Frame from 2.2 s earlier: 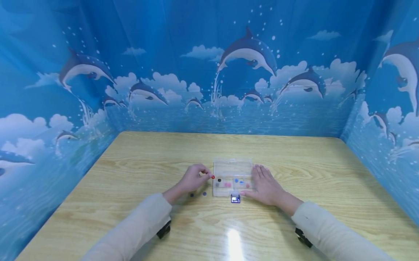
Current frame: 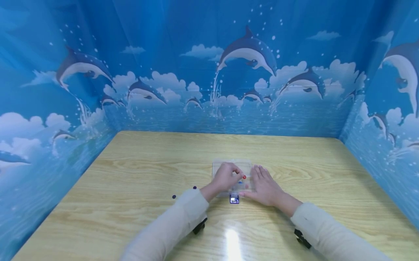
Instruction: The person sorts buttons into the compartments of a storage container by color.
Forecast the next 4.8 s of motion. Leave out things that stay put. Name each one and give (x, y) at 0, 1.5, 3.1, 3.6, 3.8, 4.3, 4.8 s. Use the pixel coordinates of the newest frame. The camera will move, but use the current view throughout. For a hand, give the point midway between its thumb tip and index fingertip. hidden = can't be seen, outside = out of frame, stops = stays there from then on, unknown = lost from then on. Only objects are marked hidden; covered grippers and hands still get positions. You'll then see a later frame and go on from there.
left hand: (243, 177) (239, 181) (211, 179) (202, 180) (201, 182) (197, 186) (195, 187)

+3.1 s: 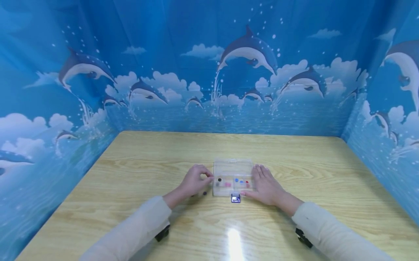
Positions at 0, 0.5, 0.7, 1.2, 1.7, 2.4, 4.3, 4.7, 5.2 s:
dark navy button: (196, 187) (196, 187) (196, 187) (197, 187) (197, 186) (196, 186) (203, 182) (206, 182) (212, 183)
left hand: (213, 179) (203, 179) (202, 182) (198, 185) (197, 187) (194, 188) (201, 181) (204, 181) (209, 182)

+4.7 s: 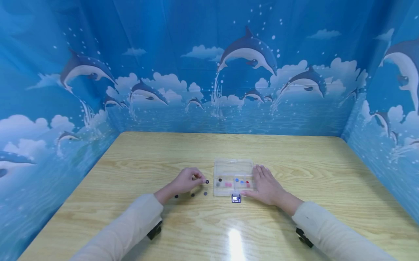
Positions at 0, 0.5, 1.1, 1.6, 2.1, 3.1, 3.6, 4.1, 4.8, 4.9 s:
dark navy button: (207, 182) (213, 183) (218, 183) (221, 183) (221, 190) stops
left hand: (205, 181) (210, 182) (215, 183) (217, 184) (218, 185) (209, 184) (204, 186) (199, 187) (191, 188) (190, 188)

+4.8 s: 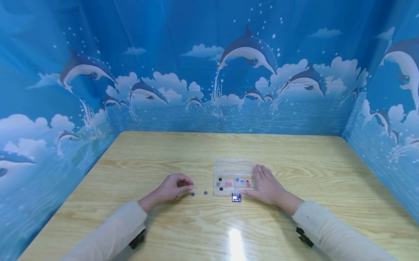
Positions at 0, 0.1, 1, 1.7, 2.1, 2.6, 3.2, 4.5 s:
black button: (177, 196) (177, 196) hidden (177, 195) (177, 194) (179, 194) (182, 190) (195, 186)
left hand: (191, 187) (190, 187) (182, 192) (177, 195) (176, 196) (178, 193) (179, 190) (192, 186)

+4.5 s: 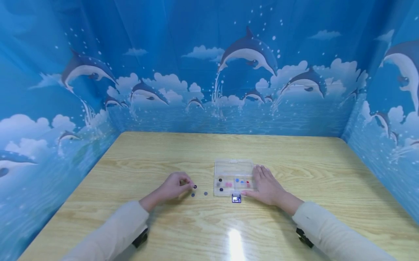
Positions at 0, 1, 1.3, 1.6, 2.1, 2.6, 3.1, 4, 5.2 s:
black button: (195, 186) (210, 184) (215, 183) (218, 184) (224, 186) (227, 192) stops
left hand: (192, 187) (208, 183) (213, 183) (216, 184) (221, 186) (222, 186) (217, 183) (207, 190) (205, 194)

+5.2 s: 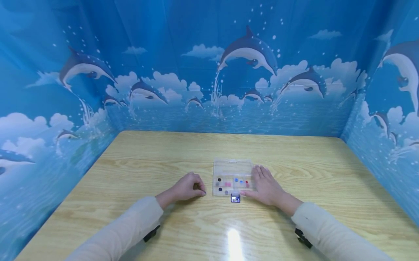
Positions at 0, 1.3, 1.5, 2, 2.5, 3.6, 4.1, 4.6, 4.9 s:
purple-gray button: (205, 193) (208, 184) (210, 184) (217, 180) (226, 181) (239, 184) (241, 190) stops
left hand: (204, 194) (206, 185) (207, 183) (215, 182) (224, 181) (237, 185) (240, 186) (232, 184) (228, 184)

